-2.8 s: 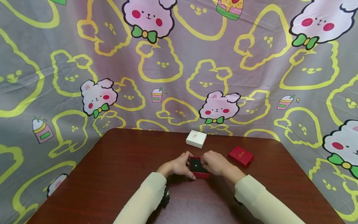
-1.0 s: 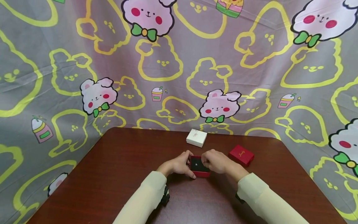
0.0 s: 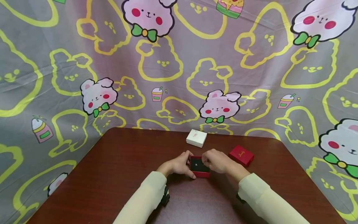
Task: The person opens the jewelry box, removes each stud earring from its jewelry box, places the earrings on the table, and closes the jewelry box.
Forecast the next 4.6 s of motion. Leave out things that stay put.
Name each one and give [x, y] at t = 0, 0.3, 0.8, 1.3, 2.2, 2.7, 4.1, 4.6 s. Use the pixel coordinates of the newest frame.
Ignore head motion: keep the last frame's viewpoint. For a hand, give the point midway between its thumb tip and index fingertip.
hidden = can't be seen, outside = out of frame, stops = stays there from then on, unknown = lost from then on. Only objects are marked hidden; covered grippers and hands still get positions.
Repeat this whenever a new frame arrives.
right hand: [204, 164] [204, 164] [204, 165] [205, 169] [205, 171] [205, 172] stops

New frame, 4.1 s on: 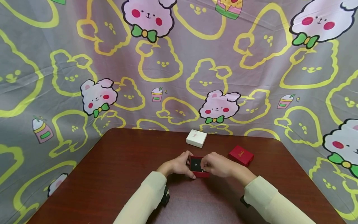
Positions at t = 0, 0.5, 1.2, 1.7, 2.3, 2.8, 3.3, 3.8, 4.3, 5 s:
small silver stud earring: [203, 171] [202, 172] [202, 173] [202, 173] hidden hidden hidden [199, 189] [199, 191] [199, 193]
right hand: [203, 170] [203, 172] [203, 173] [202, 173] [199, 178] [198, 181] [200, 184] [201, 189] stops

